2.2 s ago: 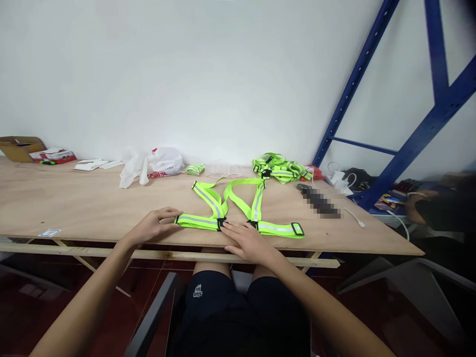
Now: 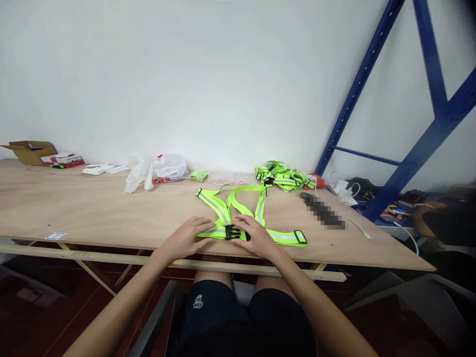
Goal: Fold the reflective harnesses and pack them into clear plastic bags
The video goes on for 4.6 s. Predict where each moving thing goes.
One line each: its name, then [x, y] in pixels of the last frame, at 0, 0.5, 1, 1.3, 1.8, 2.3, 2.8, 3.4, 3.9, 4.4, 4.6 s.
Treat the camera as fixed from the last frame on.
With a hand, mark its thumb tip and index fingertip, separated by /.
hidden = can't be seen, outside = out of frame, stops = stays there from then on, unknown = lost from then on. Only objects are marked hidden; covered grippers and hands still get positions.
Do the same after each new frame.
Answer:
left hand: [212, 239]/[218, 224] [230, 239]/[234, 232] [236, 236]/[239, 225] [236, 235]/[238, 225] [236, 237]/[239, 227] [238, 234]/[241, 224] [238, 234]/[241, 224] [237, 233]/[240, 223] [240, 236]/[243, 228] [219, 234]/[222, 218] [193, 236]/[196, 221]
right hand: [234, 238]/[231, 223] [261, 243]/[258, 226] [262, 238]/[258, 224] [263, 238]/[258, 224] [262, 239]/[258, 226] [263, 237]/[259, 226] [262, 234]/[258, 224] [263, 232]/[259, 223] [256, 237]/[252, 227] [276, 236]/[272, 222] [295, 246]/[285, 230]

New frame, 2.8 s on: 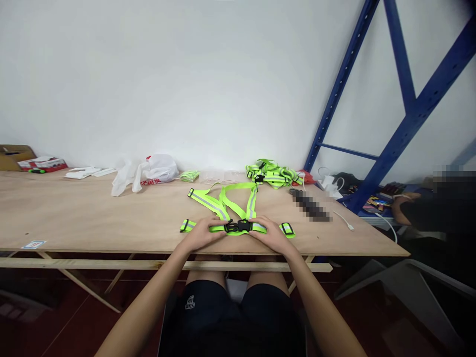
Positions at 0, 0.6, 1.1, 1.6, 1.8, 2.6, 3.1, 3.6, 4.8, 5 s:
left hand: [227, 232]/[230, 223] [226, 231]/[229, 221] [229, 234]/[233, 226] [208, 234]/[211, 217] [182, 237]/[186, 221] [185, 245]/[189, 234] [230, 255]/[240, 232] [248, 263]/[254, 236] stops
right hand: [251, 231]/[247, 222] [251, 229]/[248, 221] [245, 234]/[242, 224] [264, 232]/[260, 219] [283, 241]/[273, 226] [292, 248]/[287, 236] [276, 230]/[272, 220] [246, 220]/[243, 211] [244, 192]/[239, 187] [242, 192]/[240, 189]

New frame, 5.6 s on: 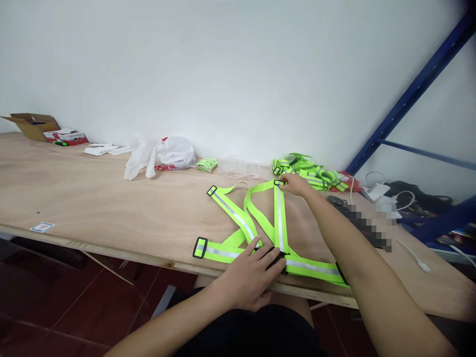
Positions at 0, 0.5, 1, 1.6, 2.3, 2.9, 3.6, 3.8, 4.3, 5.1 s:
neon yellow reflective harness: [262, 231] [261, 230] [255, 233] [263, 231] [262, 225] [256, 221] [263, 224] [262, 225] [268, 231] [270, 233]
left hand: [277, 295]/[287, 261] [276, 298]/[288, 261] [276, 299]/[289, 261] [276, 301]/[289, 263] [282, 307]/[294, 265] [285, 294]/[284, 253] [279, 284]/[272, 240] [281, 284]/[271, 237] [205, 264]/[211, 239] [207, 262]/[214, 241]
right hand: [281, 187]/[280, 184] [264, 181]/[263, 179] [215, 193]/[211, 192] [243, 162]/[240, 160] [249, 175]/[246, 171] [240, 190]/[241, 184] [252, 181]/[249, 175] [273, 201]/[267, 192] [350, 289]/[334, 261] [343, 278]/[329, 255]

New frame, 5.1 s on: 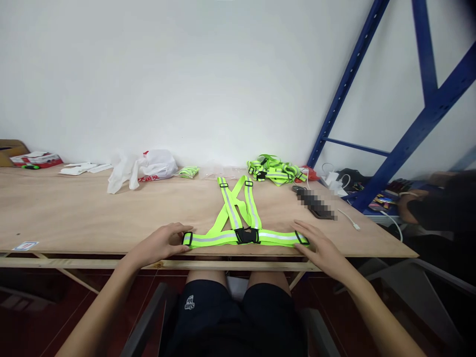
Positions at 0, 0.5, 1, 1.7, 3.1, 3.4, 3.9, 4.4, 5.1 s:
neon yellow reflective harness: [240, 217] [241, 214] [245, 215] [246, 215] [245, 216] [244, 215] [243, 213] [236, 211] [236, 208]
left hand: [190, 246]/[196, 231] [198, 228]/[198, 220] [241, 211]/[237, 199] [243, 207]/[238, 194] [279, 255]/[278, 238] [273, 257]/[270, 239] [265, 260]/[264, 242] [260, 264]/[261, 244] [258, 266]/[261, 248]
right hand: [295, 241]/[287, 228] [252, 252]/[242, 242] [253, 255]/[243, 242] [254, 257]/[244, 241] [306, 247]/[294, 232] [304, 245]/[292, 232] [286, 229]/[286, 216] [233, 227]/[237, 214] [225, 229]/[227, 216]

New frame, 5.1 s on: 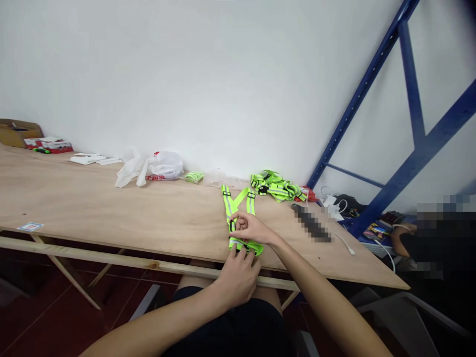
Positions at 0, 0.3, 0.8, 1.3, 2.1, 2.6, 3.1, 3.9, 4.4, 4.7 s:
left hand: [256, 278]/[259, 260] [253, 284]/[254, 270] [240, 260]/[245, 262] [238, 256]/[244, 251] [239, 256]/[249, 248] [247, 261]/[252, 244] [236, 266]/[244, 241] [230, 267]/[243, 239] [236, 266]/[241, 241] [236, 266]/[239, 241]
right hand: [228, 236]/[230, 224] [220, 239]/[223, 229] [221, 231]/[218, 225] [236, 222]/[233, 222] [256, 258]/[247, 247] [254, 252]/[246, 248] [252, 254]/[244, 246] [239, 265]/[238, 240] stops

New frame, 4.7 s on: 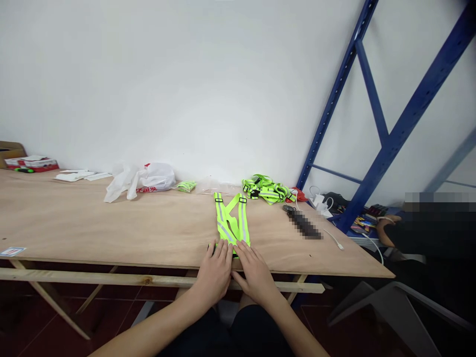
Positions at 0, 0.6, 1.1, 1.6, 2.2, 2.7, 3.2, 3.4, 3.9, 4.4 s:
left hand: [230, 272]/[232, 246] [228, 272]/[228, 246] [225, 271]/[227, 247] [228, 270]/[236, 242] [229, 269]/[232, 245] [229, 270]/[232, 246] [227, 268]/[233, 253] [228, 268]/[232, 257] [229, 264]/[232, 257] [232, 252]/[229, 249]
right hand: [236, 269]/[232, 246] [234, 269]/[232, 247] [235, 269]/[232, 246] [237, 269]/[233, 246] [235, 267]/[232, 246] [235, 261]/[229, 242] [233, 271]/[230, 250] [239, 270]/[232, 254] [245, 266]/[235, 252] [243, 253]/[235, 244]

